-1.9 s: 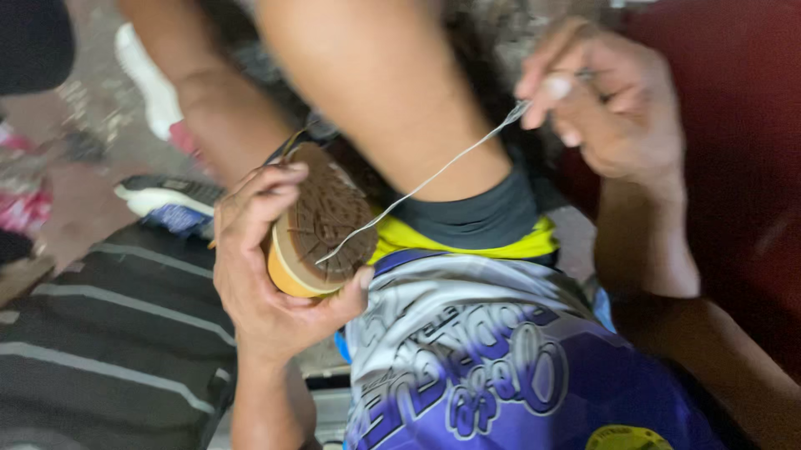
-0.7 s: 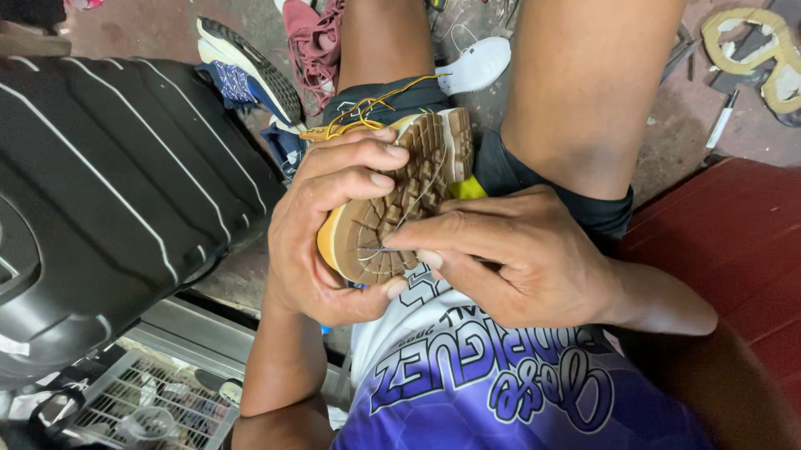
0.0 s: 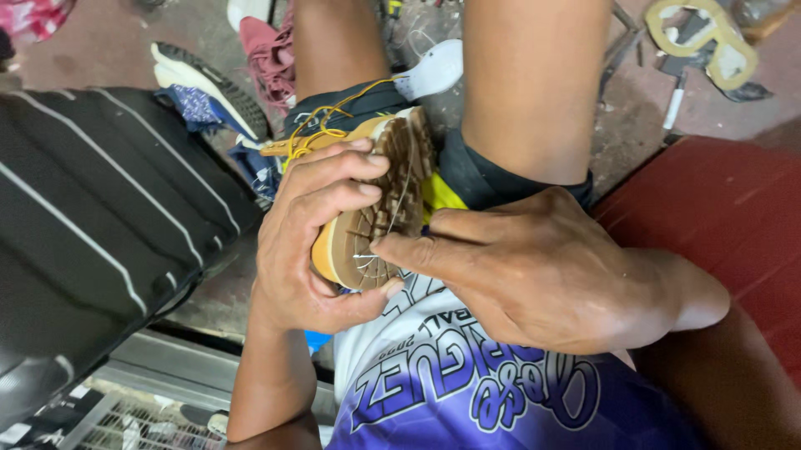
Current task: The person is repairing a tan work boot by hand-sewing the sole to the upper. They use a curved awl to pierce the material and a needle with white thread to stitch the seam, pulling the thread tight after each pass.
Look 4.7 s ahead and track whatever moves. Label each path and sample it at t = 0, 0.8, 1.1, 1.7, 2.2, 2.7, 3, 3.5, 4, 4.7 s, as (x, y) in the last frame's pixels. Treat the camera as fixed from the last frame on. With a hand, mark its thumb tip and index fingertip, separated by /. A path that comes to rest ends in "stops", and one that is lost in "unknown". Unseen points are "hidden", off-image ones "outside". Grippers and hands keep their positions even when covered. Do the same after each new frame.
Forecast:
tan work boot: (369, 194) (406, 184) (427, 167) (418, 144) (415, 146) (416, 150) (411, 147) (408, 142) (405, 155) (436, 153)
wooden-handled awl: (379, 255) (470, 245) (509, 220) (536, 232) (552, 232) (567, 233) (576, 233) (564, 234) (595, 223) (649, 203)
left hand: (404, 271)/(368, 186) (479, 257)/(486, 167) (515, 240)/(530, 146) (525, 250)/(547, 184) (529, 249)/(540, 190) (537, 242)/(547, 184) (533, 253)/(545, 187) (531, 243)/(557, 180) (535, 257)/(564, 176) (330, 192)/(319, 195)
right hand: (463, 286)/(394, 243) (533, 280)/(488, 224) (570, 259)/(534, 207) (586, 254)/(567, 220) (569, 240)/(558, 219) (558, 232)/(568, 214) (573, 251)/(582, 235) (549, 247)/(592, 246) (565, 253)/(589, 246) (604, 216)/(612, 192)

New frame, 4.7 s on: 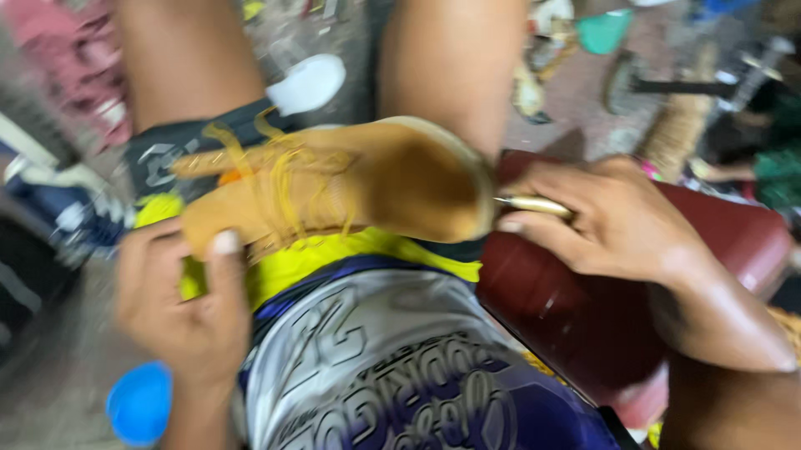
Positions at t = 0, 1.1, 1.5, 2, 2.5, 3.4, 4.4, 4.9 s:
tan work boot: (350, 181) (322, 189) (341, 185) (373, 176) (373, 176) (380, 168) (377, 183) (369, 191)
wooden-handled awl: (536, 205) (544, 203) (571, 166) stops
white thread: hidden hidden hidden (220, 237) (262, 228) hidden hidden hidden
left hand: (221, 240)/(205, 246) (520, 232)/(509, 178) (204, 245)/(182, 246) (329, 291)/(322, 266) (242, 261)/(229, 252) (286, 255)/(275, 245) (316, 258)/(308, 227) (323, 248)/(318, 222)
right hand: (514, 223)/(513, 201) (544, 224)/(550, 184) (482, 320)/(484, 273) (326, 265)/(301, 216) (356, 207)/(343, 196) (358, 266)/(351, 235) (395, 277)/(387, 253) (385, 298)/(363, 279)

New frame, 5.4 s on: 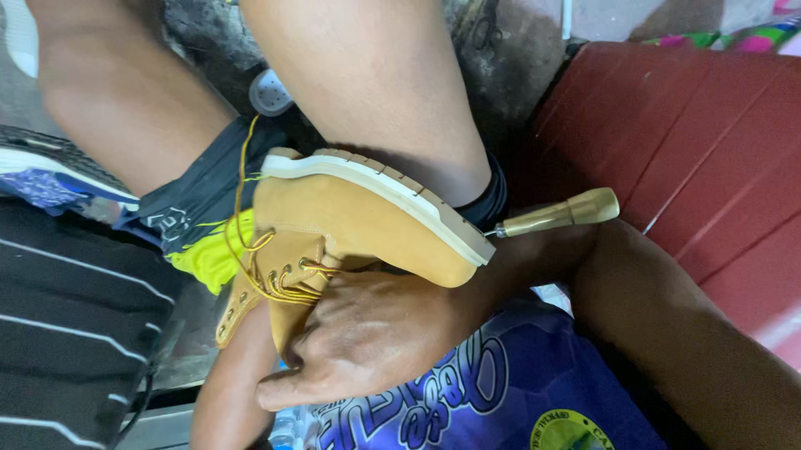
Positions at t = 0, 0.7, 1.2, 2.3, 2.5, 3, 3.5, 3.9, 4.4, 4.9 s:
tan work boot: (344, 231) (303, 255) (318, 234) (331, 227) (321, 228) (321, 234) (314, 231) (336, 227) (324, 227) (326, 231)
wooden-handled awl: (554, 215) (554, 215) (554, 215) hidden hidden hidden hidden hidden hidden (518, 223)
left hand: (354, 226)/(351, 203) (343, 244)/(343, 217) (320, 208)/(312, 185) (306, 205)/(301, 185) (308, 204)/(304, 185) (307, 202)/(304, 184) (317, 202)/(315, 183) (337, 205)/(337, 190) (336, 203)/(335, 192) (315, 206)/(313, 198)
right hand: (319, 392)/(289, 388) (341, 333)/(318, 247) (379, 242)/(337, 184) (450, 250)/(406, 149) (441, 254)/(394, 153) (436, 258)/(397, 164) (409, 243)/(377, 154) (442, 282)/(450, 189) (470, 274)/(490, 209) (492, 273)/(519, 208)

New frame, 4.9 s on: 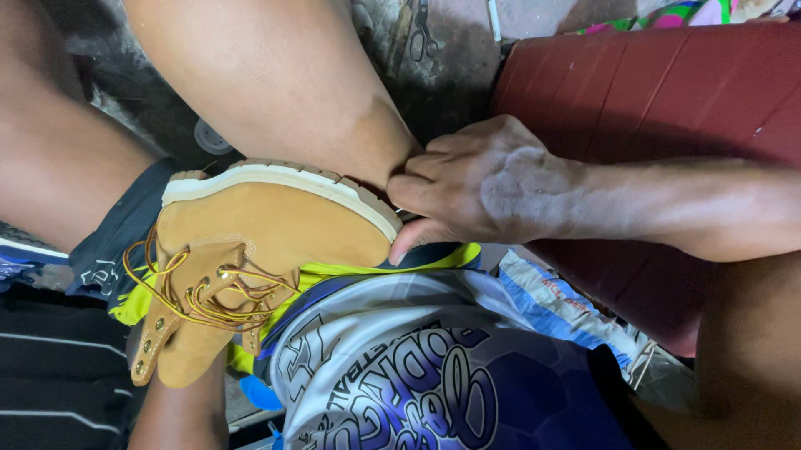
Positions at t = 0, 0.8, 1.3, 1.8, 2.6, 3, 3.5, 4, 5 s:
tan work boot: (257, 250) (257, 262) (242, 277) (314, 245) stops
wooden-handled awl: (403, 210) (453, 161) (474, 119) (482, 174) (459, 207) (412, 249) (417, 245) (552, 188) (493, 220)
white thread: hidden (423, 192) (422, 191) (409, 221) (369, 260) (267, 292) (283, 271) (463, 235) (445, 213)
left hand: (258, 229)/(258, 221) (251, 229)/(251, 222) (153, 319)/(154, 307) (313, 298)/(287, 256) (350, 270)/(327, 232) (186, 315)/(140, 259) (208, 289)/(172, 247) (423, 270)/(435, 158) (452, 265)/(408, 123)
right hand: (402, 263)/(420, 197) (420, 225)/(469, 153) (442, 180)/(499, 111) (436, 234)/(488, 167) (409, 220)/(389, 207) (358, 263)/(337, 247) (378, 266)/(383, 258) (528, 219)/(505, 234) (503, 213)/(491, 189)

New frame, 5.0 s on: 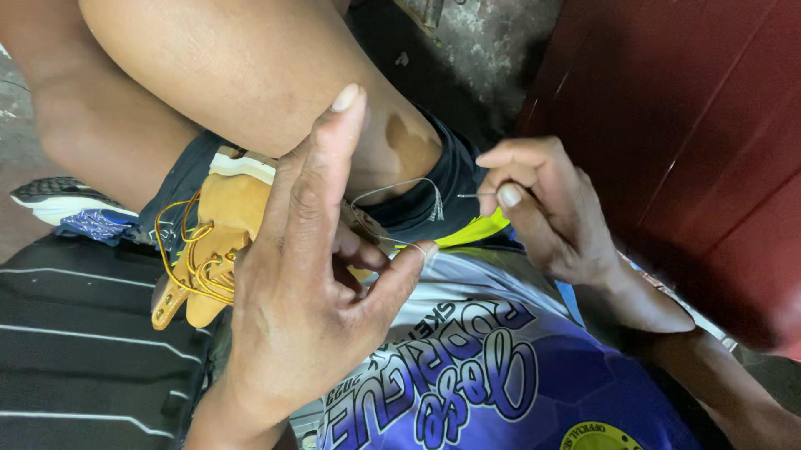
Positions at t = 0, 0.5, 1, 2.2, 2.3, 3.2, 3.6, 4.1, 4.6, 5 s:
tan work boot: (235, 225) (235, 225) (235, 225) (229, 262) (229, 257) (271, 230) (266, 231) (248, 231) (259, 235) (242, 254)
wooden-handled awl: (491, 195) (452, 218) (458, 215) (393, 207) (403, 198) (422, 192) (421, 193) (421, 194) (421, 186) (416, 188)
white thread: (400, 194) (386, 197) (382, 207) (399, 221) (400, 218) (415, 189) (416, 189) (419, 180) (146, 318) (390, 181)
left hand: (422, 250)/(336, 93) (420, 250)/(320, 90) (230, 294)/(174, 271) (265, 299)/(247, 275) (265, 296)/(247, 278) (224, 311)/(224, 276) (240, 294)/(247, 279) (186, 310)/(185, 336) (174, 311)/(181, 311) (226, 303)/(210, 306)
right hand: (512, 185)/(498, 157) (465, 213)/(445, 174) (436, 259)/(410, 176) (365, 264)/(358, 150) (375, 258)/(366, 145) (375, 260)/(358, 170) (373, 265)/(356, 176) (378, 247)/(366, 176) (401, 238)/(401, 158) (394, 232)/(393, 147)

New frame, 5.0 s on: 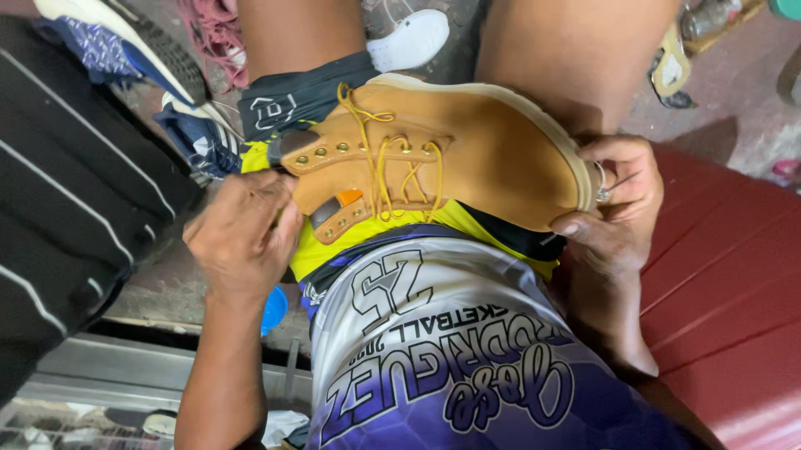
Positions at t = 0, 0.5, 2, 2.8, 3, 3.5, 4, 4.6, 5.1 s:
tan work boot: (438, 156) (434, 153) (404, 156) (410, 141) (408, 140) (365, 150) (372, 148) (499, 149) (417, 167)
wooden-handled awl: (603, 195) (604, 198) (581, 218) (578, 192) (573, 190) (645, 244) (693, 204) (749, 157) (664, 145)
white thread: (601, 177) (575, 192) (418, 242) (397, 209) (410, 206) hidden hidden (648, 179) (442, 206)
left hand: (290, 196)/(281, 188) (345, 197)/(339, 169) (318, 139)/(313, 116) (341, 148)/(332, 124) (341, 147)/(332, 122) (340, 164)/(336, 132) (321, 191)/(321, 163) (472, 263)/(464, 148) (444, 265)/(425, 162)
right hand: (564, 220)/(587, 154) (543, 235)/(575, 161) (537, 267)/(548, 194) (520, 232)/(553, 156) (517, 229)/(546, 158) (629, 269)/(621, 258) (524, 221)/(556, 220) (748, 145)/(708, 160) (651, 138)/(639, 144)

